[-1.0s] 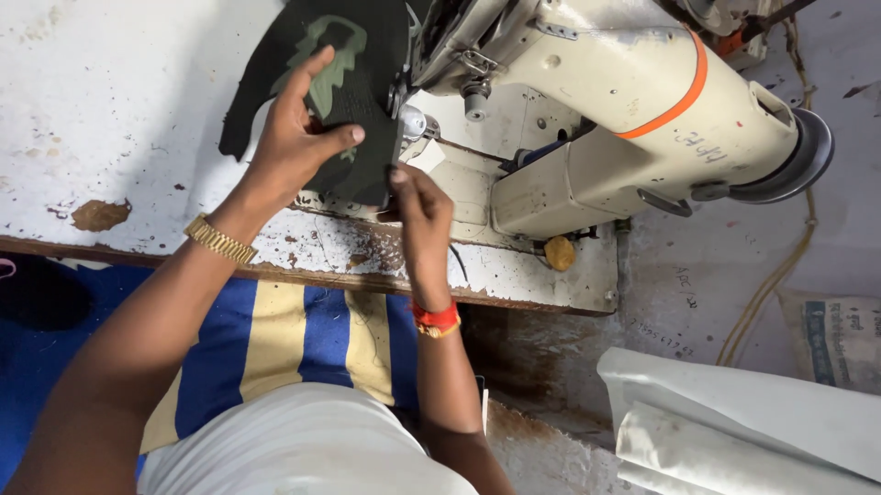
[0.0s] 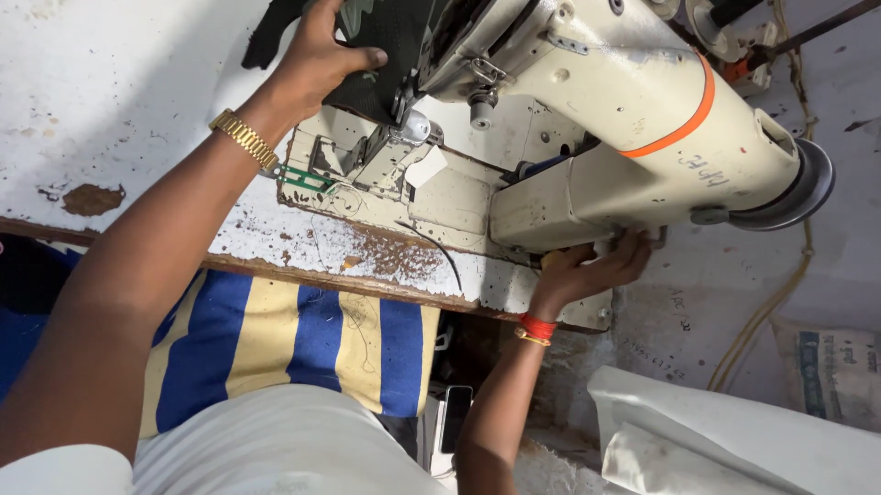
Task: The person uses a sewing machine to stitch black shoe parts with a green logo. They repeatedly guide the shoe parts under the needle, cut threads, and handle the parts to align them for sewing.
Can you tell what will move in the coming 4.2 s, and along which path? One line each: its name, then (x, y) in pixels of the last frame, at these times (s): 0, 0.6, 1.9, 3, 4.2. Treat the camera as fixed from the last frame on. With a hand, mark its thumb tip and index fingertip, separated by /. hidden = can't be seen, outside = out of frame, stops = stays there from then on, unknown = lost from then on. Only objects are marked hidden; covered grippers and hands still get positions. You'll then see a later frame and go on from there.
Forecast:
black shoe upper with green logo: (361, 39) (324, 41) (250, 69) (263, 74) (301, 27)
left hand: (383, 61)/outside (248, 77)/(251, 107) (255, 69)/(257, 111) (266, 67)/(261, 105) (231, 40)/(278, 51)
right hand: (598, 250)/(637, 228) (624, 239)/(661, 212) (631, 250)/(669, 220) (627, 238)/(667, 209) (634, 241)/(677, 215)

